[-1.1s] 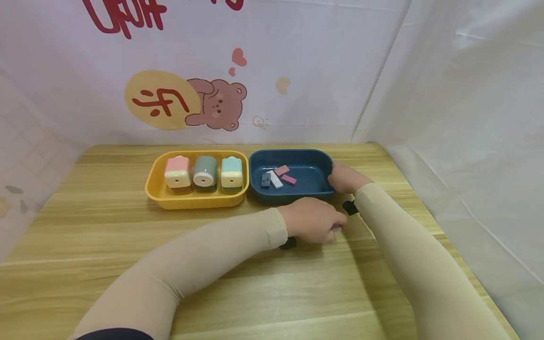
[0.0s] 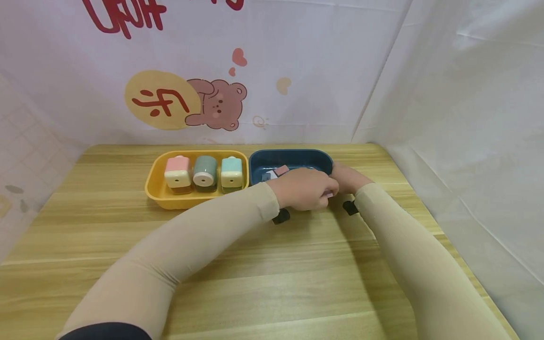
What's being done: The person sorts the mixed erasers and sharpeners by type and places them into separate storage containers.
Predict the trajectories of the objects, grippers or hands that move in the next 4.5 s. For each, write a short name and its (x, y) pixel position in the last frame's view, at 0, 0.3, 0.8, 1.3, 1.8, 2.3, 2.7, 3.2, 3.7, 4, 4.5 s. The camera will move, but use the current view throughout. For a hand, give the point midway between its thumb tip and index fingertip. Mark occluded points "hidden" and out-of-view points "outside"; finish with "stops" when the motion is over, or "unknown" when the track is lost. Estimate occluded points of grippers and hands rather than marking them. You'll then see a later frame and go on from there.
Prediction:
light purple eraser: (328, 195) (322, 183) (308, 165) (302, 157) (295, 165) (291, 176) (290, 181) (287, 186) (287, 191) stops
left hand: (329, 198) (321, 186) (312, 168) (307, 161) (300, 167) (293, 177) (291, 182) (291, 185) (291, 185) (291, 185) (297, 175)
right hand: (331, 182) (330, 178) (335, 174) stops

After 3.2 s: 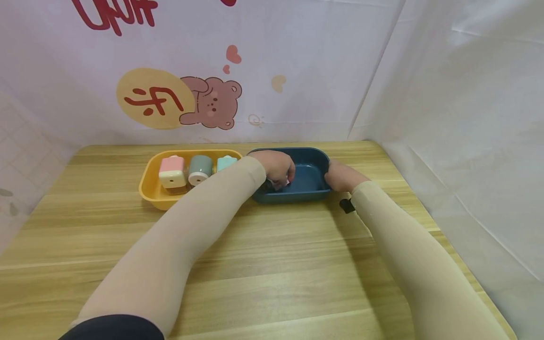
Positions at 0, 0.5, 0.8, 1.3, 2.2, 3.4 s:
left hand: (287, 184) (287, 184) (288, 183) (294, 174) (251, 143) (152, 148)

